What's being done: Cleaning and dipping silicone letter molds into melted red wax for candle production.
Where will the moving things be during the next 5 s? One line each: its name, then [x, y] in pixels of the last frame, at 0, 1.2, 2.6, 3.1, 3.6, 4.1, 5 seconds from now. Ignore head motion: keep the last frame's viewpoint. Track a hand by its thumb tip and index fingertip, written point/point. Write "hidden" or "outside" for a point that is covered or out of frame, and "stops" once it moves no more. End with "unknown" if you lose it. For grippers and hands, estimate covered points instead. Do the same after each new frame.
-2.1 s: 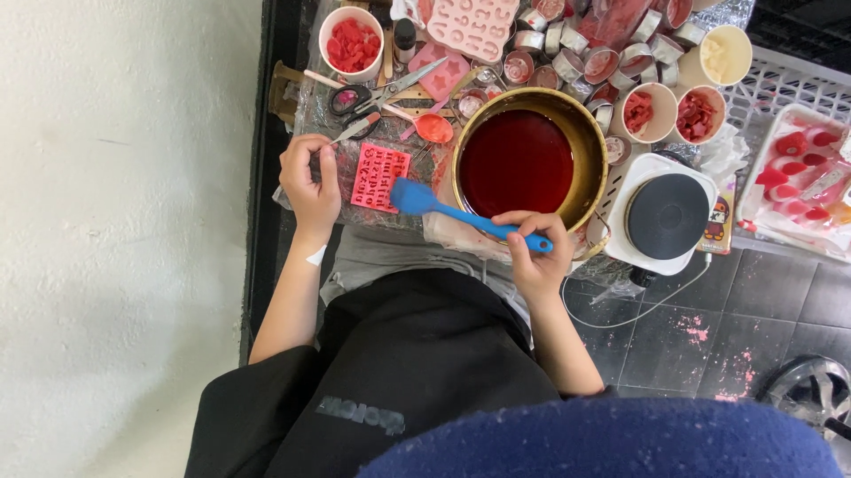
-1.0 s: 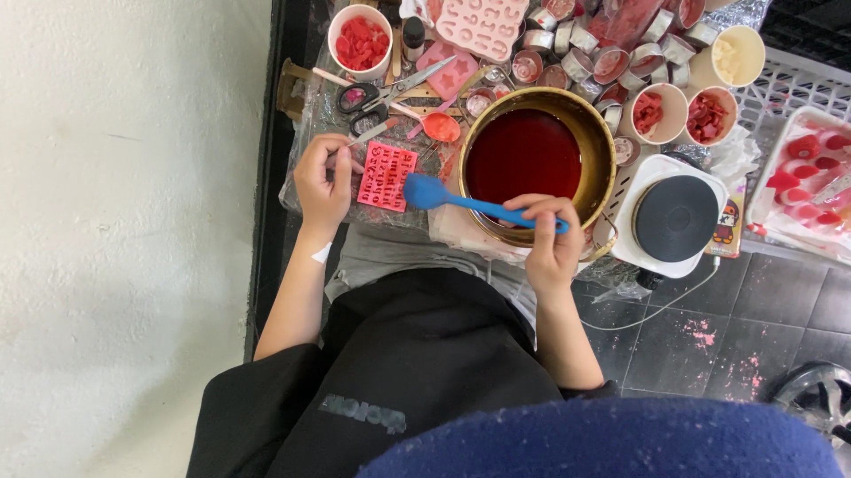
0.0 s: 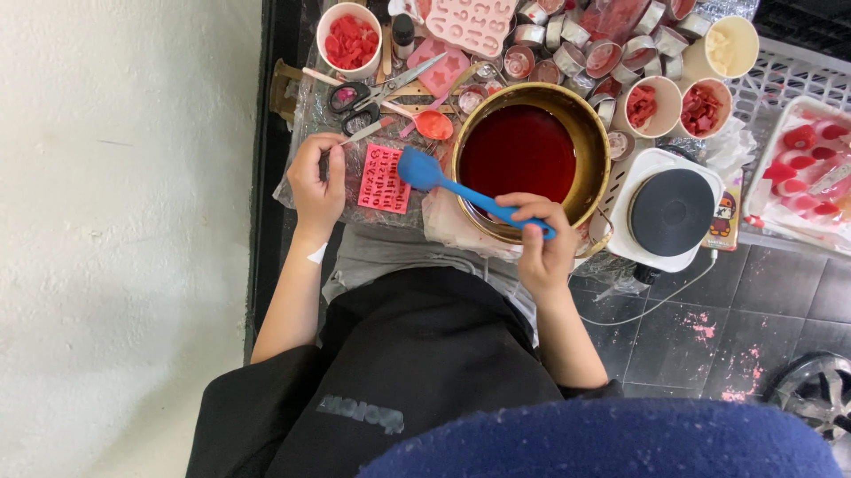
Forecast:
blue silicone spatula: [471, 195] [496, 210] [570, 229] [542, 216] stops
small metal scraper knife: [354, 137] [359, 139] hidden [480, 179] [507, 200] [501, 210] [457, 178]
left hand: [339, 145]/[341, 148] [343, 144]/[345, 150] [383, 165]/[380, 163] [453, 181]/[452, 175] [472, 199]/[486, 194] [470, 207]/[481, 201] [425, 183]/[428, 173]
right hand: [532, 217]/[520, 213] [581, 235]/[555, 227] [594, 261]/[597, 265] [537, 253]/[548, 252] [539, 231]/[559, 215] [529, 215]/[537, 210] [563, 202]/[576, 200]

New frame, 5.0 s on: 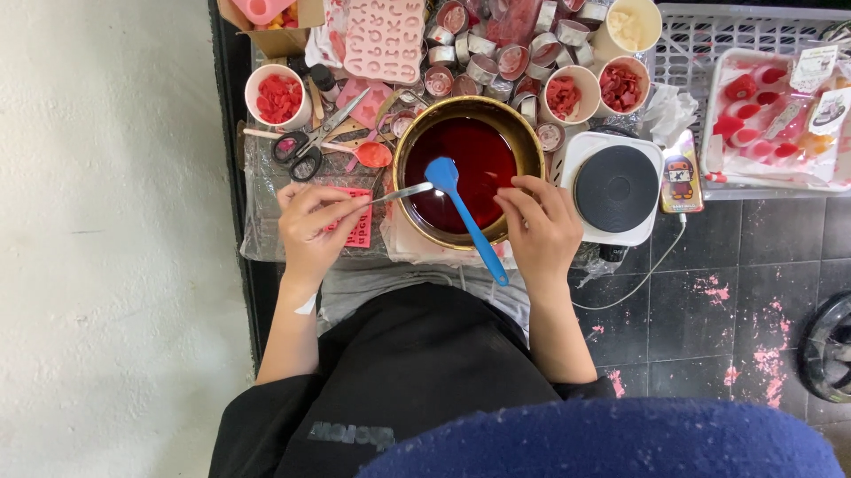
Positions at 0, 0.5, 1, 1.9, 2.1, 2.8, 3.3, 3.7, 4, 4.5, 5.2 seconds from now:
blue silicone spatula: [467, 218] [467, 218] [467, 218] [529, 241] [496, 236] [517, 235] [510, 228] [489, 223] [487, 228] [492, 232] [508, 233]
small metal scraper knife: [392, 197] [332, 155] [333, 110] hidden hidden hidden hidden hidden hidden hidden hidden
large pale pink letter mold: [384, 36] [384, 36] [384, 36] [387, 34] [387, 25] [319, 65] [245, 108] [282, 232] [281, 234] [285, 244] [285, 244]
black-handled scissors: [318, 137] [318, 137] [318, 137] [318, 137] [318, 137] [318, 137] [318, 137] [318, 137] [318, 137] [317, 147] [348, 118]
left hand: [364, 207]/[362, 198] [320, 177]/[315, 172] [322, 127]/[317, 120] [389, 91]/[394, 50] [391, 82]/[394, 55] unknown
right hand: [497, 198]/[506, 194] [510, 233]/[495, 220] [515, 260]/[505, 248] [541, 267]/[550, 257] [509, 261]/[511, 258] [541, 259]/[529, 261] [530, 255]/[523, 255] [512, 249]/[512, 249] [509, 249]/[512, 248] [511, 250]/[512, 251] [521, 254]/[521, 254]

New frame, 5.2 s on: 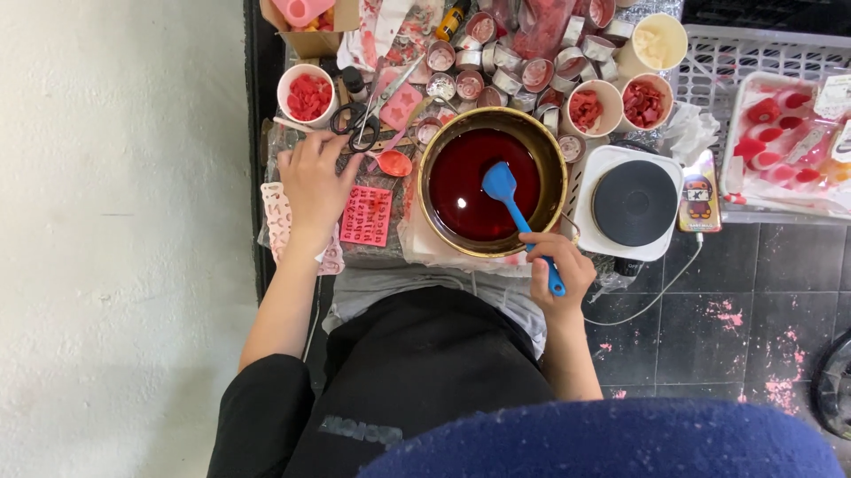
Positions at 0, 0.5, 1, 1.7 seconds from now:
large pale pink letter mold: [300, 228] [308, 230] [310, 212] [311, 206]
left hand: [357, 156]/[344, 138] [314, 179]/[300, 177] [334, 148]/[318, 155] [331, 152]/[332, 141]

